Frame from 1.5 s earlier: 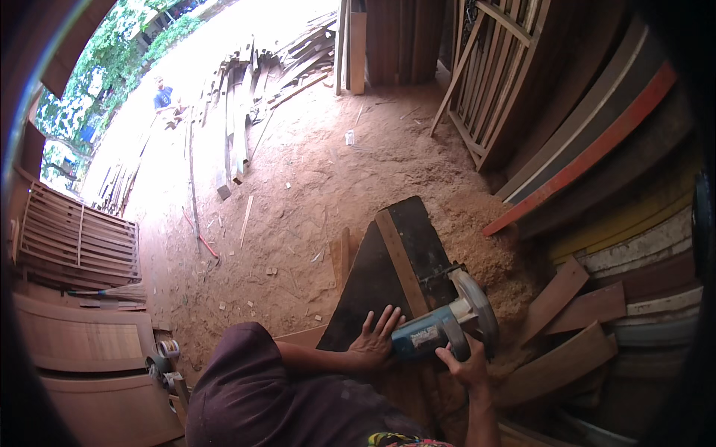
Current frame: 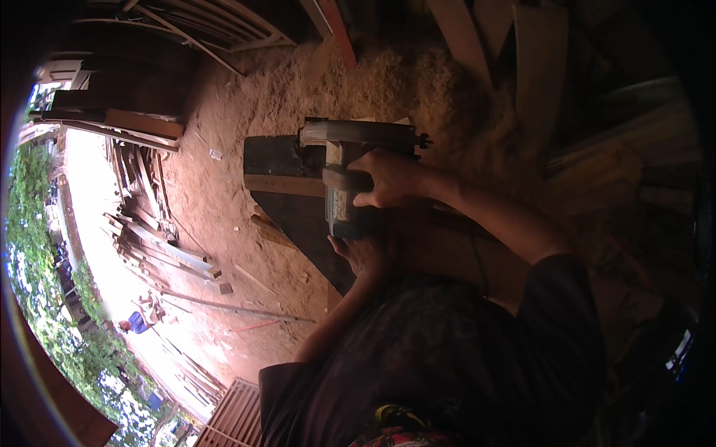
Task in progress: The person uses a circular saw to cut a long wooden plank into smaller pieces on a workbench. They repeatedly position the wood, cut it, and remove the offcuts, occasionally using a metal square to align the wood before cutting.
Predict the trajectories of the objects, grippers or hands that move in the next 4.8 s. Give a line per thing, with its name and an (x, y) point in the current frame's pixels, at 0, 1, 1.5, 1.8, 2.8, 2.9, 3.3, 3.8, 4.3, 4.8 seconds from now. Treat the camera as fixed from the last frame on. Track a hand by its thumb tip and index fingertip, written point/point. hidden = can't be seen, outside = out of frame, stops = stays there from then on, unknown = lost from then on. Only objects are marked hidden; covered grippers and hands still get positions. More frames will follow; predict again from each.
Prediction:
teal circular saw: (352, 168) (470, 196) (619, 294) (625, 307) (607, 291) (605, 292) (606, 292) (612, 299) stops
black triangular saw guide with wooden strip: (293, 201) (319, 197) (312, 182) (306, 180) (285, 175) (287, 173) (293, 187) (312, 194) (327, 189) (410, 169)
long reddish wooden plank: (335, 296) (335, 296) (335, 296) (335, 296) (335, 296) (335, 296) (335, 296) (335, 296) (337, 303) (344, 249)
left hand: (392, 235)/(358, 218) (375, 214)/(336, 198) (350, 200)/(313, 187) (341, 195)/(303, 181) (322, 188)/(286, 179) (317, 188)/(283, 178) (343, 201)/(305, 189) (374, 201)/(333, 189) (318, 278)/(304, 271) (331, 297)/(336, 298)
right hand: (360, 203)/(352, 182) (463, 214)/(464, 185) (613, 303)/(622, 284) (618, 319)/(628, 304) (613, 312)/(617, 298) (612, 310)/(614, 297) (614, 307)/(619, 293) (439, 184)/(440, 154) (403, 190)/(406, 167) (468, 224)/(475, 208)

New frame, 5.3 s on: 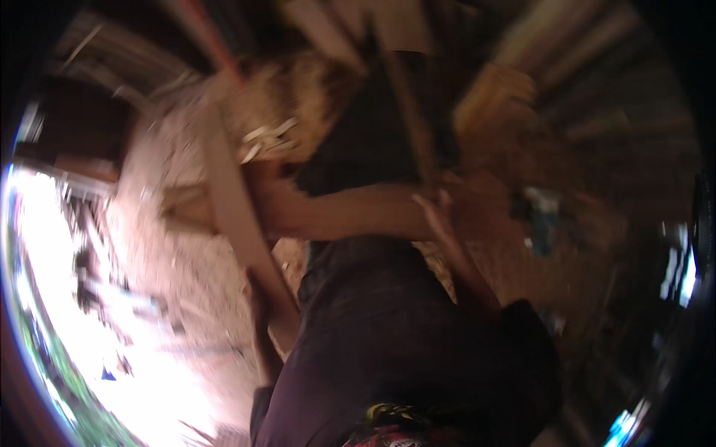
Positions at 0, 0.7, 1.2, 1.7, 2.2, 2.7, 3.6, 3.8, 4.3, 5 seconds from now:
black triangular saw guide with wooden strip: (380, 129) (438, 119) (485, 116) (469, 130) (500, 108) (650, 233) (632, 197) (627, 170) (583, 107) (509, 67)
long reddish wooden plank: (243, 223) (265, 203) (307, 154) (342, 139) (335, 146) (340, 140) (363, 127) (341, 116) (288, 60) (253, 38)
left hand: (248, 270)/(257, 276) (252, 230)/(254, 240) (298, 138)/(293, 154) (330, 127)/(335, 136) (326, 132)/(334, 138) (337, 125)/(342, 133) (359, 109)/(365, 118) (333, 99)/(339, 107) (270, 59)/(277, 62) (250, 45)/(253, 52)
right hand: (417, 194)/(429, 189) (461, 196)/(467, 193) (494, 195)/(499, 197) (481, 197)/(486, 199) (525, 183)/(527, 189) (586, 263)/(581, 272) (581, 239)/(573, 242) (577, 223)/(570, 226) (561, 179)/(558, 187) (519, 137)/(525, 140)

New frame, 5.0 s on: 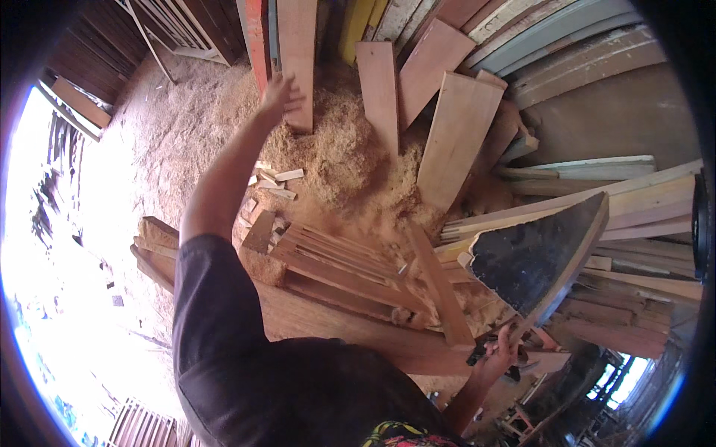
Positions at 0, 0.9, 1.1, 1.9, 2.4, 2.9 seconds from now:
black triangular saw guide with wooden strip: (539, 255) (552, 404) (542, 420) (535, 412) (580, 385) (587, 356)
wooden plank with small knots: (440, 285) (440, 285) (435, 292) (406, 266) (317, 327) (316, 281)
left hand: (291, 75)/(290, 81) (429, 302)/(426, 293) (435, 296)/(427, 290) (410, 265)/(395, 260) (277, 386)/(269, 357) (305, 356)/(274, 330)
right hand: (508, 328)/(512, 326) (501, 421)/(493, 426) (489, 432)/(482, 436) (493, 427)/(485, 430) (527, 403)/(520, 405) (526, 390)/(517, 394)

